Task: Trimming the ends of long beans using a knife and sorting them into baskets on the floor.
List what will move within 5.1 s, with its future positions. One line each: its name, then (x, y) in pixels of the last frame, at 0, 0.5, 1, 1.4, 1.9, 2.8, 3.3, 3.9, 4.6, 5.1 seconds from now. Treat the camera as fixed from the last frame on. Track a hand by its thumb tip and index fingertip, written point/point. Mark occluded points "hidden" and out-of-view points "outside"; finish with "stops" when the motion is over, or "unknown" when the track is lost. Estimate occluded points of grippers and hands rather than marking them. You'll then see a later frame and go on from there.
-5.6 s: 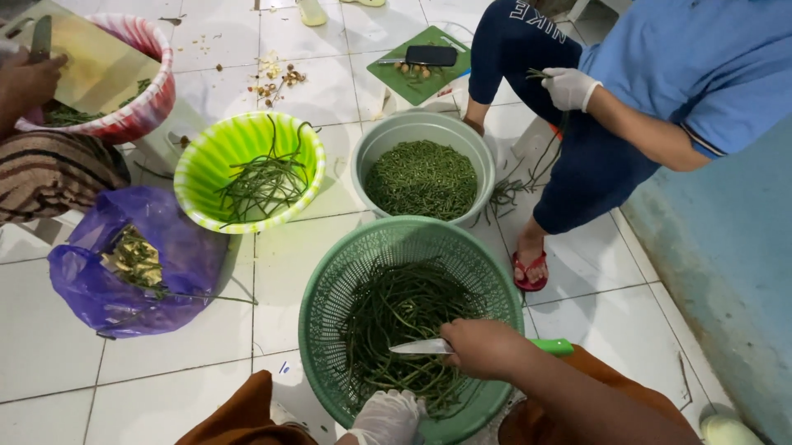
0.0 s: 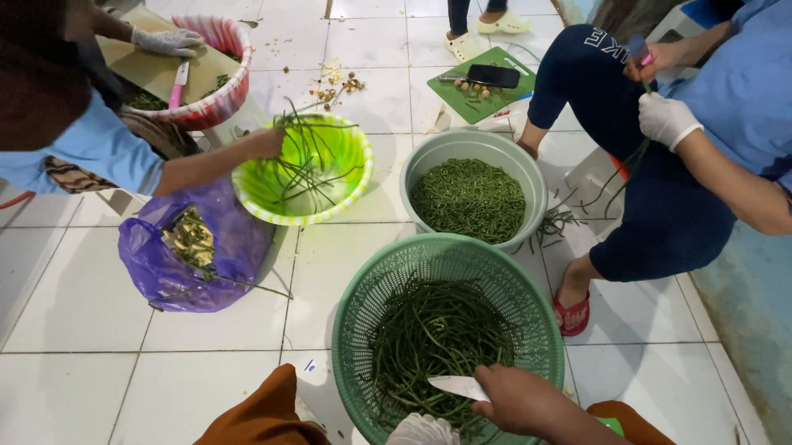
knife with green handle: (507, 398) (511, 398) (503, 384) (566, 345) (619, 339) (622, 356) (620, 345) (599, 334) (597, 342) (591, 345)
right hand: (473, 408)/(483, 396) (480, 407)/(475, 381) (494, 387)/(476, 380) (554, 349)/(544, 343) (585, 330)/(590, 331) (591, 343)/(592, 336) (588, 336)/(590, 329) (563, 329)/(580, 330) (561, 338)/(570, 328) (557, 340)/(559, 327)

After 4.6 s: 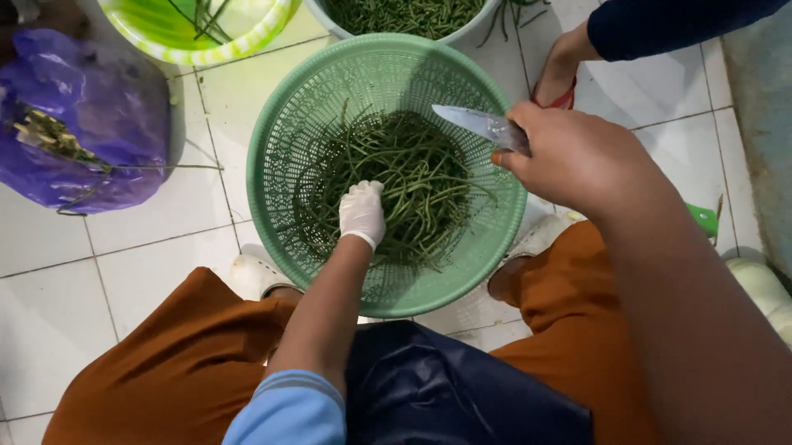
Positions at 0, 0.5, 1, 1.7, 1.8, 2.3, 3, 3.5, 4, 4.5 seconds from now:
knife with green handle: (551, 151) (542, 156) (470, 163) (430, 152) (426, 150) (420, 157) (363, 263) (362, 257) (379, 181) (388, 163)
small bunch of long beans: hidden (389, 203) (362, 201) (342, 155) (340, 154) (336, 165) (320, 185) (300, 178) (322, 195) (326, 194)
left hand: (372, 214)/(378, 194) (388, 208)/(381, 205) (358, 207)/(355, 200) (306, 169)/(312, 156) (310, 169)/(319, 160) (308, 179)/(312, 171) (316, 171)/(318, 146) (301, 173)/(317, 164) (327, 197)/(351, 194) (328, 204)/(349, 213)
right hand: (499, 157)/(516, 138) (494, 161)/(503, 139) (445, 167)/(432, 161) (391, 160)/(381, 165) (385, 158)/(380, 166) (363, 163)/(363, 168) (335, 264)/(333, 261) (348, 267)/(322, 239) (354, 146)/(341, 148) (369, 124)/(363, 149)

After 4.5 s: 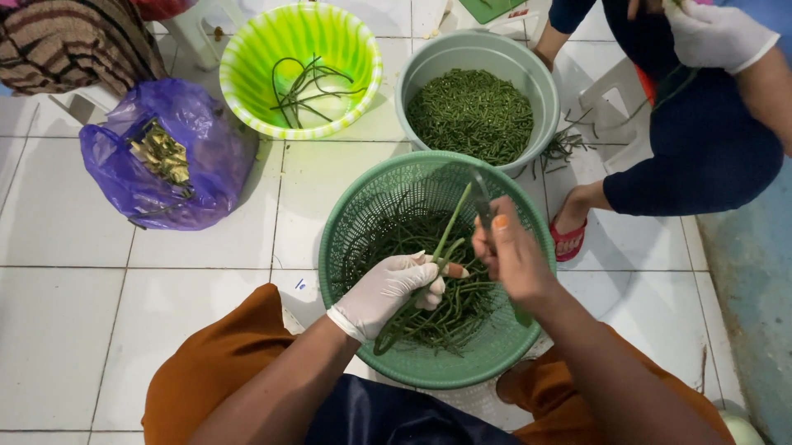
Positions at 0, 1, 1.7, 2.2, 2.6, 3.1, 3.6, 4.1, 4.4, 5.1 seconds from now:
knife with green handle: (497, 245) (518, 245) (540, 244) (546, 246) (544, 251) (547, 252) (515, 268) (488, 275) (473, 290) (514, 264)
small bunch of long beans: (437, 257) (429, 278) (338, 88) hidden hidden hidden hidden hidden hidden hidden
small bunch of long beans: hidden hidden hidden hidden (421, 278) (447, 265) (467, 255) (433, 248) (415, 253) (412, 233)
left hand: (440, 264)/(449, 276) (437, 285)/(441, 288) (342, 102)/(330, 104) (400, 230)/(398, 217) (419, 311)/(419, 297) (430, 281)/(435, 285) (463, 289)/(469, 288) (442, 263)/(442, 234) (409, 239)/(426, 234) (407, 246)/(433, 253)
right hand: (499, 216)/(473, 231) (506, 209)/(496, 238) (523, 228)/(532, 254) (525, 230)/(548, 260) (519, 237)/(547, 264) (532, 235)/(533, 251) (482, 249)/(475, 250) (451, 277)/(454, 272) (440, 294)/(442, 289) (512, 242)/(475, 241)

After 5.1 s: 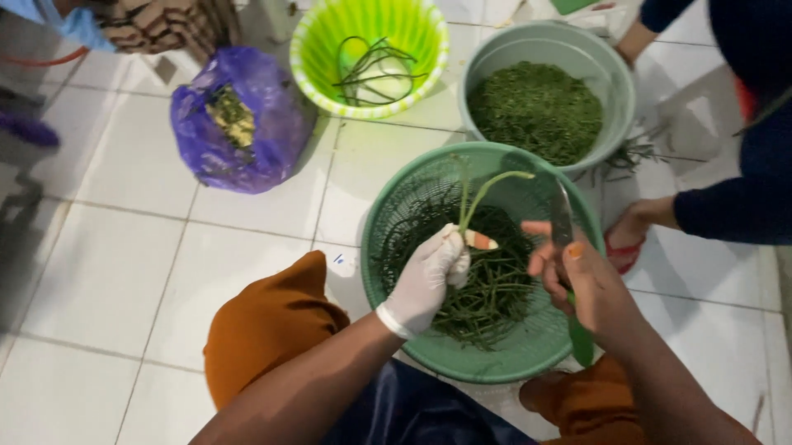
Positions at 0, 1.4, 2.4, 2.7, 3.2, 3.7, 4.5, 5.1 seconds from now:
knife with green handle: (569, 266) (571, 250) (547, 268) (595, 240) (475, 374) (520, 330) (569, 255) (572, 251)
small bunch of long beans: (465, 220) (509, 271) (506, 269) (520, 236) (445, 279) (445, 229) (482, 259) (498, 274)
left hand: (459, 232)/(484, 242) (488, 276)/(507, 302) (494, 276)/(503, 296) (468, 255)/(482, 254) (451, 224)/(479, 230) (444, 225)/(461, 238) (480, 269)/(494, 281) (484, 284)/(497, 303)
right hand: (572, 242)/(528, 237) (574, 221)/(528, 222) (512, 259)/(493, 252) (553, 224)/(539, 231) (444, 380)/(439, 385) (491, 336)/(453, 293) (575, 213)/(537, 230) (573, 208)/(539, 220)

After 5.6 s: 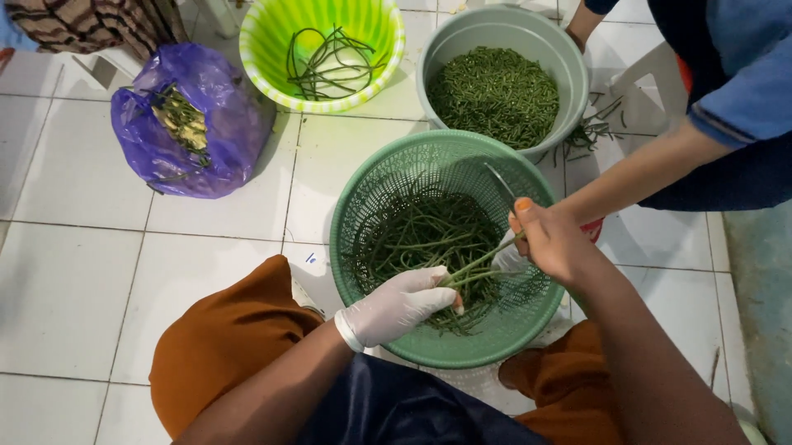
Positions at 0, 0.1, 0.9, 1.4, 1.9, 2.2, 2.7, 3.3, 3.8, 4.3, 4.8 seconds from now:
knife with green handle: (526, 222) (525, 217) (496, 258) (496, 241) (539, 216) (501, 169) outside (466, 277) (544, 272) (574, 271) (572, 269)
small bunch of long beans: (470, 268) (470, 271) (403, 211) (448, 234) (476, 234) (445, 202) outside hidden hidden hidden hidden
left hand: (452, 279)/(461, 287) (445, 280)/(457, 288) (408, 216)/(423, 205) (450, 256)/(459, 260) (453, 287)/(446, 285) (403, 311)/(398, 291) (381, 310)/(399, 281) (425, 368)/(432, 349) (432, 351)/(421, 355) (457, 300)/(458, 305) (476, 307)/(472, 299)
right hand: (524, 199)/(516, 247) (522, 205)/(517, 225) (487, 213)/(447, 244) (464, 230)/(453, 212) (496, 210)/(487, 212) (465, 163)/(452, 179) outside (445, 284)/(445, 259) (520, 284)/(518, 253) (548, 281)/(543, 242) (548, 281)/(542, 243)

